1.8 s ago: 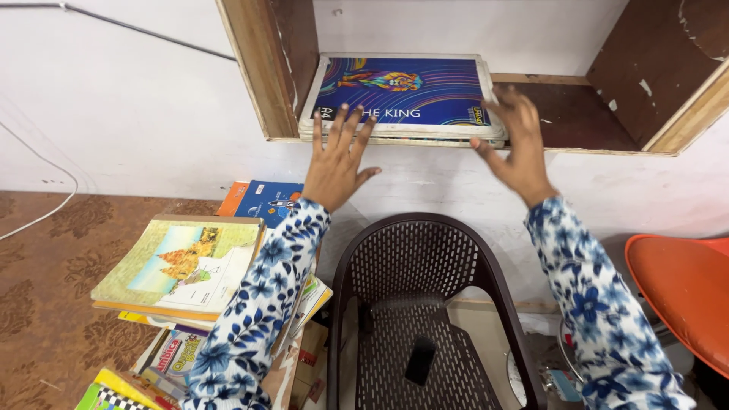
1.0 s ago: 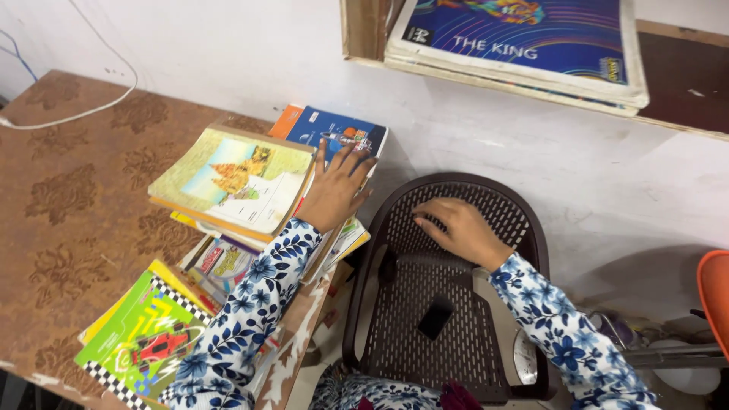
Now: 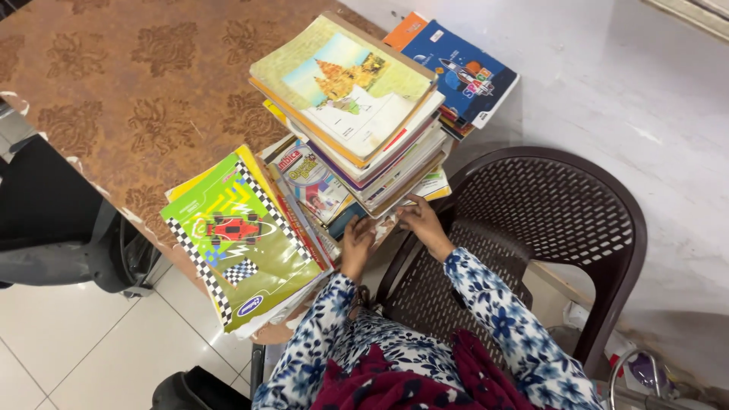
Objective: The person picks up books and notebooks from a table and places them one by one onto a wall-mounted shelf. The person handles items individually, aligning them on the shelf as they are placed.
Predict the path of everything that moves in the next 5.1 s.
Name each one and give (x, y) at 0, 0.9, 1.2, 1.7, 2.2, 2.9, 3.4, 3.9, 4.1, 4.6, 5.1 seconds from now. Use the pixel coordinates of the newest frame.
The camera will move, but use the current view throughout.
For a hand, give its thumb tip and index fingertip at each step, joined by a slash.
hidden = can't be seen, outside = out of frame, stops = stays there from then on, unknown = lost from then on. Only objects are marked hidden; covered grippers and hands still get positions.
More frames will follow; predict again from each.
left hand: (371, 230)/(356, 216) (383, 212)/(337, 187) (387, 214)/(338, 184) (382, 212)/(340, 176) (383, 210)/(338, 176) (384, 210)/(335, 180) (377, 208)/(330, 179) stops
right hand: (399, 210)/(405, 195) (385, 204)/(379, 206) (388, 207)/(381, 209) (387, 206)/(381, 207) (393, 198)/(380, 202) (401, 192)/(390, 199) (397, 196)/(386, 203) (398, 200)/(389, 206) (400, 199)/(391, 204) (385, 204)/(379, 210) (387, 206)/(380, 215)

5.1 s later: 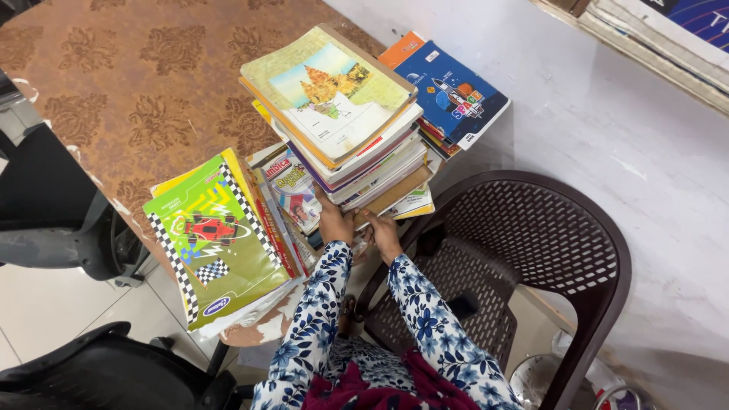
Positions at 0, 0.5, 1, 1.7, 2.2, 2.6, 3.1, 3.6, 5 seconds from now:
brown paper-covered notebook with name label: (394, 194) (395, 194) (399, 192) (399, 192) (402, 192) (404, 201) (411, 209) (413, 216) (512, 257)
left hand: (352, 210)/(310, 183) (355, 209)/(312, 182) (357, 208)/(315, 180) (353, 210)/(314, 180) (352, 210)/(312, 179) (354, 211)/(311, 179) (353, 212)/(311, 182) (355, 217)/(310, 182) (383, 217)/(350, 206)
right hand: (367, 211)/(360, 220) (373, 211)/(368, 217) (362, 212)/(359, 213) (363, 204)/(357, 212) (365, 211)/(356, 215) (386, 229)/(375, 232) (399, 246)/(380, 252) (405, 252)/(386, 261) (532, 352)/(520, 351)

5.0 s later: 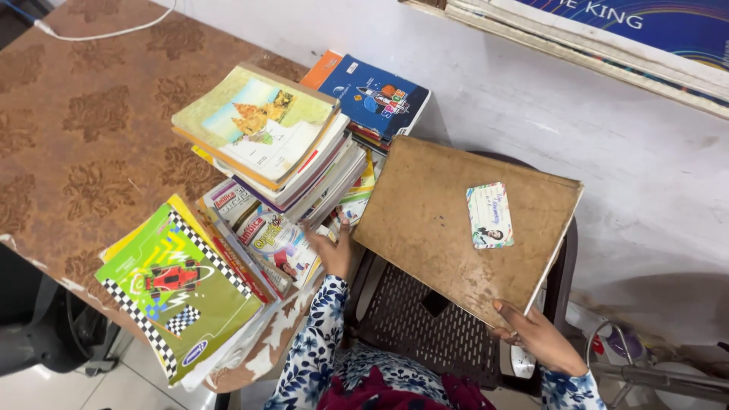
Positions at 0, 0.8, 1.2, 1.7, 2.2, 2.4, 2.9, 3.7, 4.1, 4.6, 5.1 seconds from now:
brown paper-covered notebook with name label: (467, 228) (455, 217) (515, 223) (578, 228) (645, 205) (649, 182) (669, 131) (645, 61) (641, 51) (670, 37) (669, 31)
left hand: (345, 221)/(313, 218) (361, 187)/(370, 185) (406, 188)/(413, 185) (458, 189)/(462, 186) (495, 170)/(498, 161) (493, 156)/(492, 146) (502, 106)/(498, 103) (515, 18)/outside (589, 162)/(625, 85) (611, 122)/(644, 77) (598, 116)/(601, 40)
right hand: (503, 307)/(494, 310) (507, 291)/(500, 281) (583, 308)/(589, 287) (656, 336)/(659, 317) outside outside outside outside outside (649, 170)/(712, 114) (650, 138)/(696, 87)

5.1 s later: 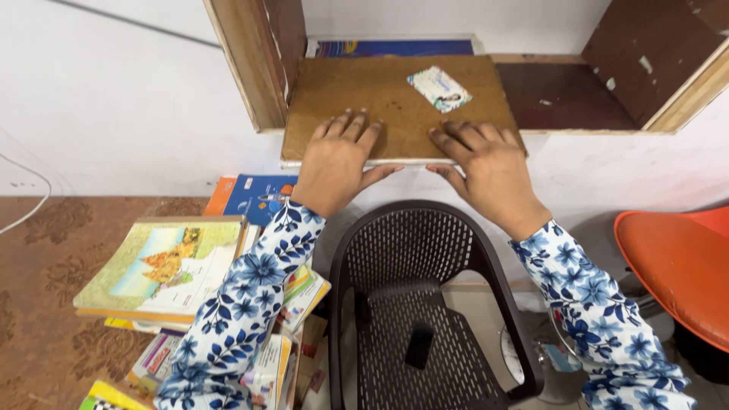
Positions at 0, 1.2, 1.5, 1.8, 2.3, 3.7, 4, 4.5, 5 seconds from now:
brown paper-covered notebook with name label: (401, 108) (399, 78) (402, 66) (402, 61) (403, 66) (350, 110) stops
left hand: (398, 167)/(375, 122) (399, 144)/(372, 101) (400, 131)/(373, 87) (398, 126)/(373, 83) (396, 128)/(373, 84) (259, 266)/(271, 241) (216, 322)/(220, 293) (203, 330)/(178, 298) (235, 332)/(201, 289)
right hand: (430, 171)/(435, 133) (417, 148)/(430, 101) (416, 133)/(430, 87) (416, 128)/(427, 83) (415, 130)/(428, 86) (351, 290)/(344, 280) (306, 321)/(300, 312) (279, 318)/(279, 323) (275, 298)/(267, 304)

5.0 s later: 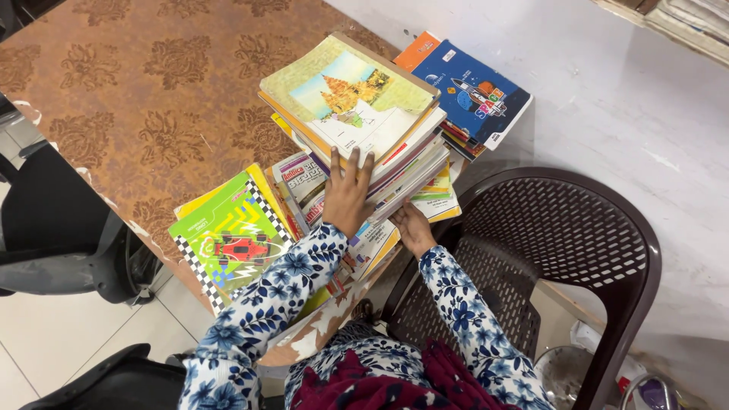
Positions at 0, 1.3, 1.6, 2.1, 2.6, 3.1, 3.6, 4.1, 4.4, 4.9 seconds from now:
pink Hindi textbook with cartoon girl: hidden hidden (419, 192) (415, 197) (429, 210) (431, 221) (511, 266) (517, 269) (416, 222) (256, 204)
left hand: (371, 208)/(371, 153) (370, 211)/(392, 174) (374, 212)/(393, 175) (368, 216)/(381, 168) (363, 211)/(377, 167) (366, 215)/(380, 170) (362, 212)/(376, 174) (409, 214)/(385, 186) (319, 228)/(296, 198) (200, 245)/(155, 233)
right hand: (407, 196)/(393, 196) (397, 204)/(395, 199) (391, 206)/(389, 199) (393, 205)/(393, 205) (426, 228)/(424, 223) (431, 241)/(425, 239) (513, 305)/(514, 287) (554, 305)/(552, 255) (486, 256)/(472, 218) (343, 224)/(337, 215)

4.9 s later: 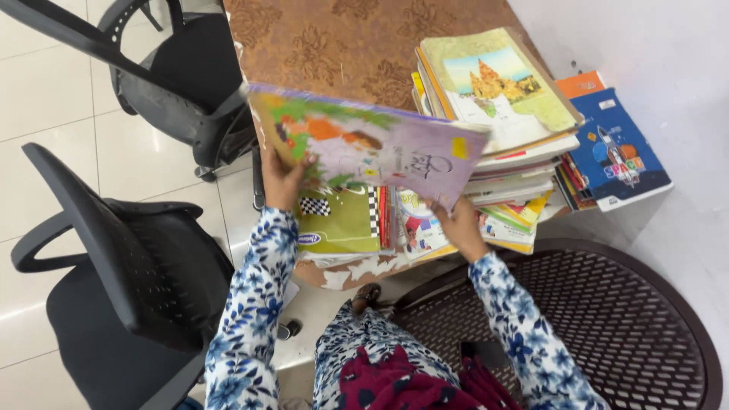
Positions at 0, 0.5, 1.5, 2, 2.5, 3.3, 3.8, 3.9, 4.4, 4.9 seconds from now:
pink Hindi textbook with cartoon girl: (370, 146) (361, 159) (551, 129) (599, 155) (669, 192) outside outside outside outside outside
stack of notebooks with green race-car cover: (336, 216) (336, 216) (372, 184) (382, 181) stops
left hand: (313, 155)/(286, 128) (313, 162)/(286, 139) (354, 201)/(330, 178) (399, 159)/(388, 124) (483, 188)/(502, 169) (687, 297)/(725, 279) outside outside outside outside
right hand: (430, 202)/(428, 192) (427, 191)/(422, 188) (542, 215)/(544, 204) (582, 256)/(579, 239) (651, 315)/(637, 295) outside outside outside outside outside

